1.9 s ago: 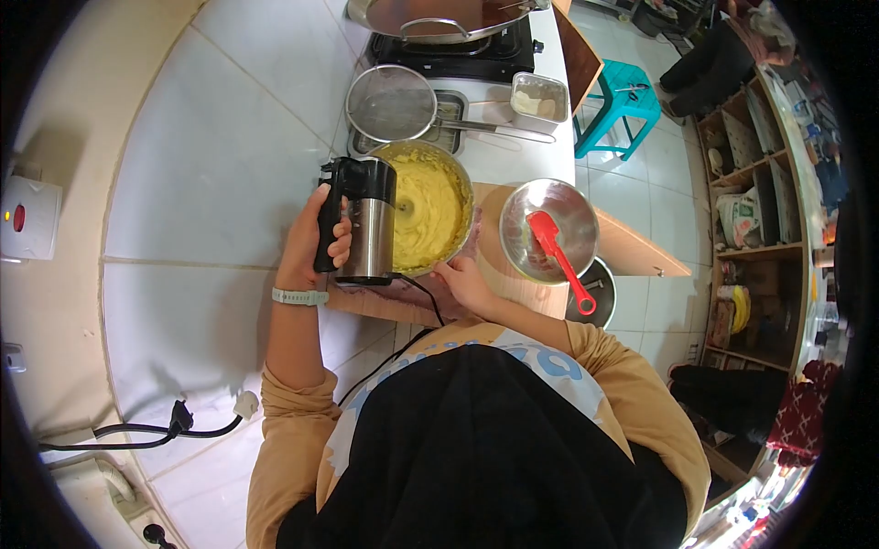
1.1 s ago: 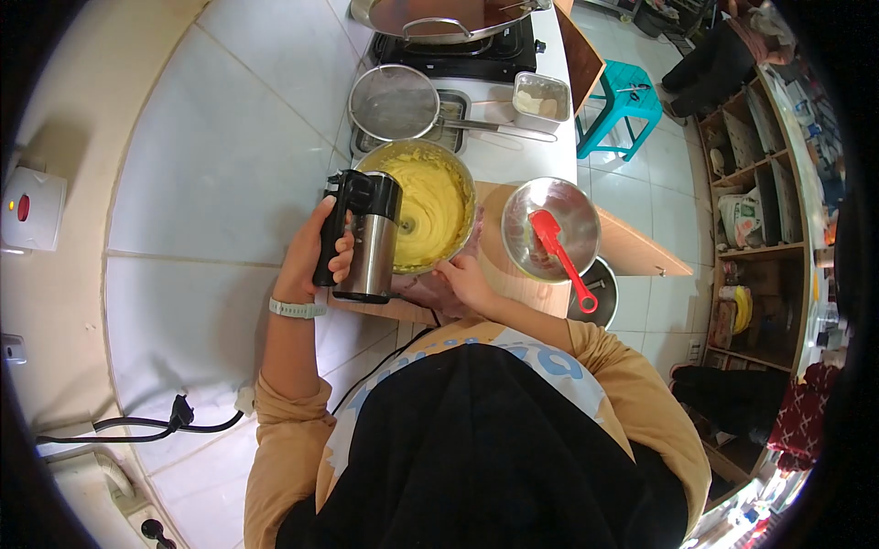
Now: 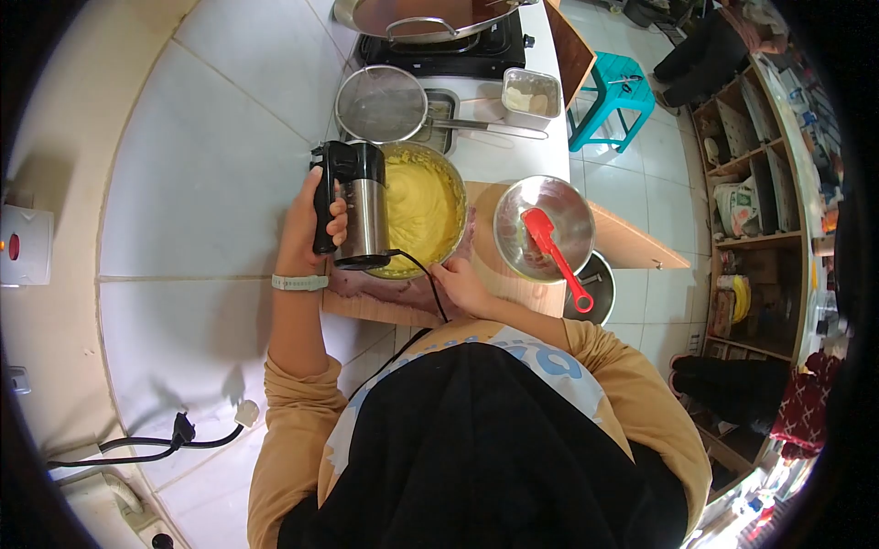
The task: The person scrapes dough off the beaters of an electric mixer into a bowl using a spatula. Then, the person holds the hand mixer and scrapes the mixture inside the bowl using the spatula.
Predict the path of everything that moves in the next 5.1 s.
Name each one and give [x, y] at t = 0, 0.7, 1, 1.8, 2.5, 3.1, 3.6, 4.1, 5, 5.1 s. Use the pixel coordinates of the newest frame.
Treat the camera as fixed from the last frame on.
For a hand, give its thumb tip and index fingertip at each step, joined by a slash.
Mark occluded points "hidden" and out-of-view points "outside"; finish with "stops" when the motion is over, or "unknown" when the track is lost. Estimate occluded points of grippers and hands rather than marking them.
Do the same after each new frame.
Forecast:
black and silver electric hand mixer: [356, 202] [331, 239] [340, 260] [343, 247] [349, 235] [357, 231] [361, 222] [355, 254] [374, 249] [361, 255]
left hand: [316, 167]/[334, 187] [289, 211]/[311, 229] [295, 233]/[319, 248] [293, 218]/[324, 235] [299, 210]/[328, 229] [312, 204]/[335, 219] [314, 189]/[337, 205] [308, 230]/[331, 249] [334, 218]/[355, 238] [317, 224]/[339, 243]

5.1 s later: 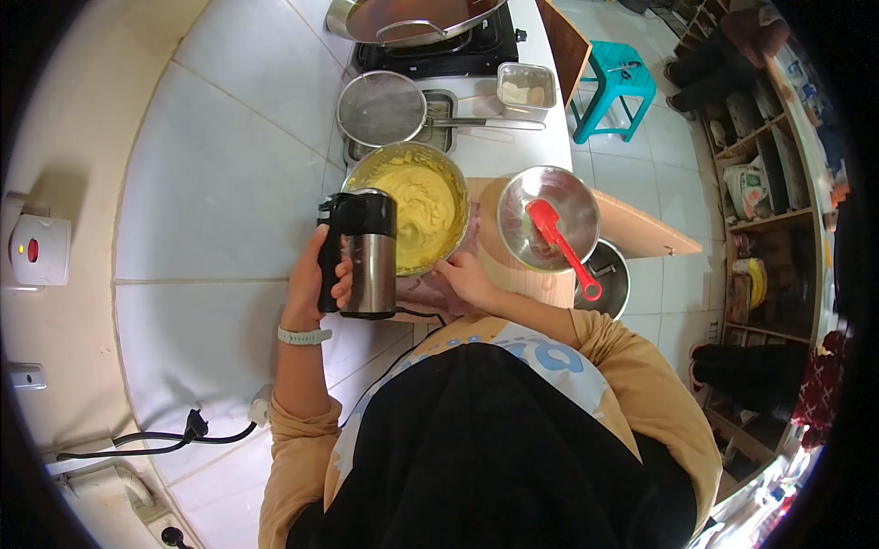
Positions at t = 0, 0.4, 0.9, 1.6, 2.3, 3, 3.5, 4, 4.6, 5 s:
black and silver electric hand mixer: [364, 253] [342, 220] [372, 218] [342, 237] [343, 238] [329, 246] [354, 224] [362, 229] [356, 235] [347, 239]
left hand: [320, 225]/[343, 242] [299, 193]/[321, 207] [327, 189]/[351, 204] [289, 213]/[321, 223] [290, 213]/[319, 227] [285, 219]/[312, 235] [305, 195]/[334, 213] [319, 200]/[346, 220] [313, 205]/[340, 224] [301, 208]/[330, 229]

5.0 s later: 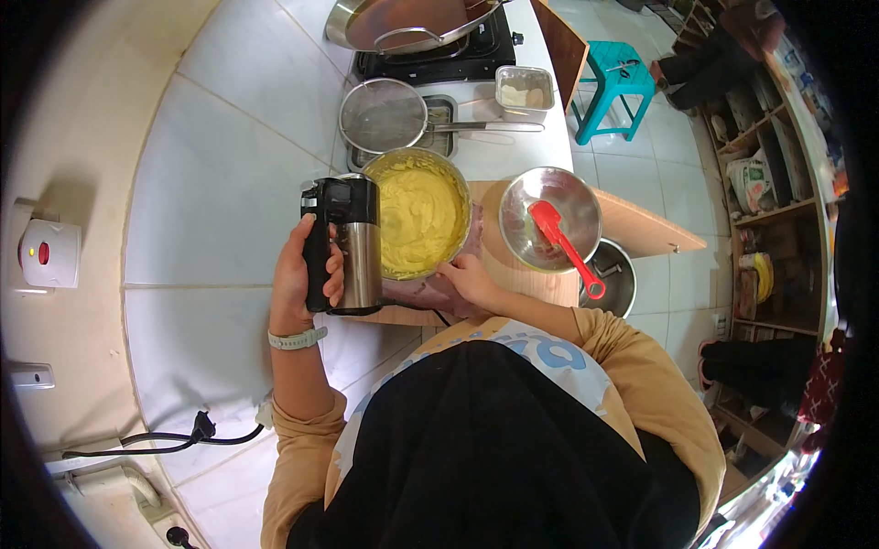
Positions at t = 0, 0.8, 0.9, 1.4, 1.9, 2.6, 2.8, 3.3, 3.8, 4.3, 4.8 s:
black and silver electric hand mixer: [349, 243] [343, 250] [344, 251] [341, 251] [344, 250] [346, 246] [345, 248] [340, 251] [335, 255] [310, 301] [421, 320]
right hand: [438, 264]/[445, 278] [439, 263]/[442, 276] [439, 264]/[442, 277] [438, 264]/[442, 277] [438, 265]/[442, 278] [438, 265]/[443, 277] [438, 265]/[441, 276] [438, 264]/[441, 277] [438, 265]/[443, 277] [439, 269]/[443, 280] [452, 352]/[442, 330]

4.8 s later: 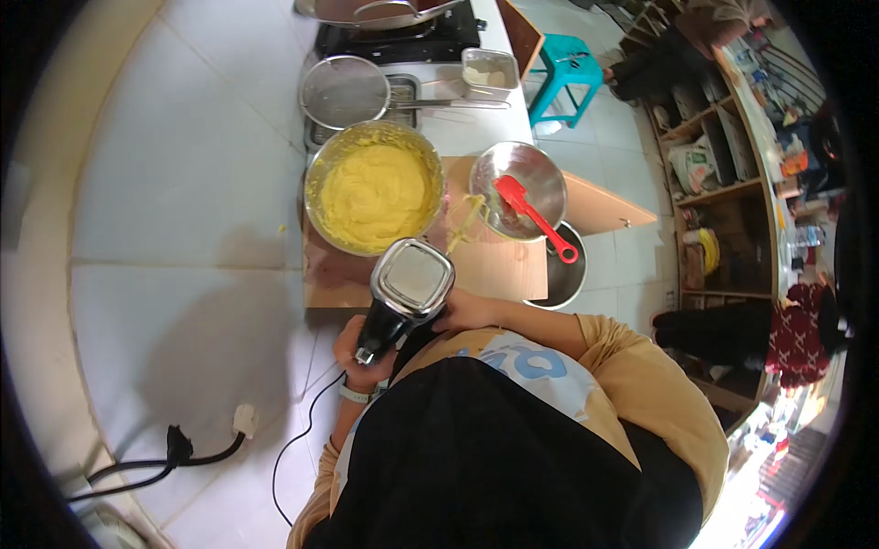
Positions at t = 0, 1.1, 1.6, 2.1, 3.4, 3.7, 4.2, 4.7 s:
red spatula: [533, 214] [559, 205] [479, 266] [500, 272] [500, 281] [503, 289] [486, 294] [493, 293]
left hand: [389, 341]/[371, 326] [409, 326]/[399, 321] [415, 330]/[403, 324] stops
right hand: [437, 325]/[423, 304] [572, 225]/[563, 237] [506, 286]/[513, 287] [523, 296]/[520, 293] [516, 283]/[500, 301] [519, 297]/[503, 314] [502, 305]/[487, 316] [513, 310]/[500, 316]

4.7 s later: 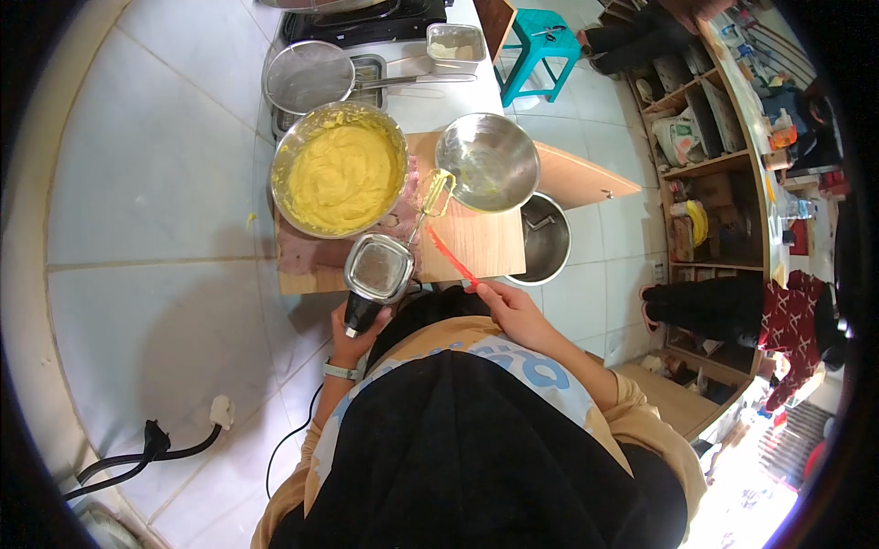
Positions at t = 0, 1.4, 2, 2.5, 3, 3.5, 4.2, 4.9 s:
black and silver electric hand mixer: [376, 276] [366, 286] [365, 293] [367, 291] stops
red spatula: [463, 269] [472, 237] [471, 239] [467, 241] [472, 221] [460, 235] [483, 219] [448, 207]
right hand: [483, 285]/[472, 292] [494, 261]/[493, 242] [490, 261]/[485, 243] [490, 264]/[487, 245] [493, 238]/[491, 237] [487, 248]/[484, 246] [514, 236]/[510, 229] [479, 220]/[474, 202]

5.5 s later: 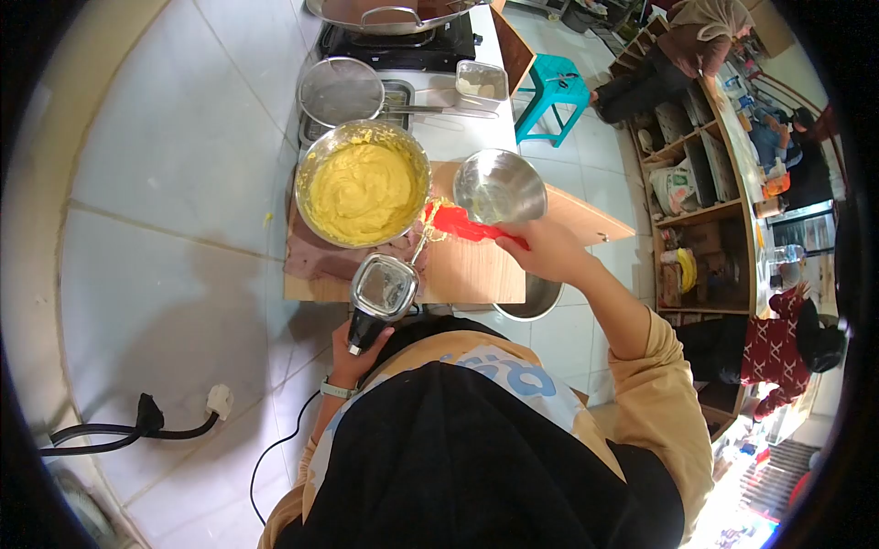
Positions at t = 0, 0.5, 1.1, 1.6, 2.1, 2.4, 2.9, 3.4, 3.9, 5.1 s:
red spatula: [481, 231] [480, 235] [471, 180] [451, 190] [494, 200] [476, 213] [497, 200] [522, 205] [521, 225] [497, 235]
right hand: [505, 244]/[496, 228] [511, 250]/[504, 232] [507, 182]/[493, 172] [477, 168]/[482, 161] [514, 215]/[512, 204] [496, 233]/[496, 219] [518, 223]/[513, 210] [539, 240]/[546, 221] [546, 257]/[542, 246] [525, 258]/[520, 250]

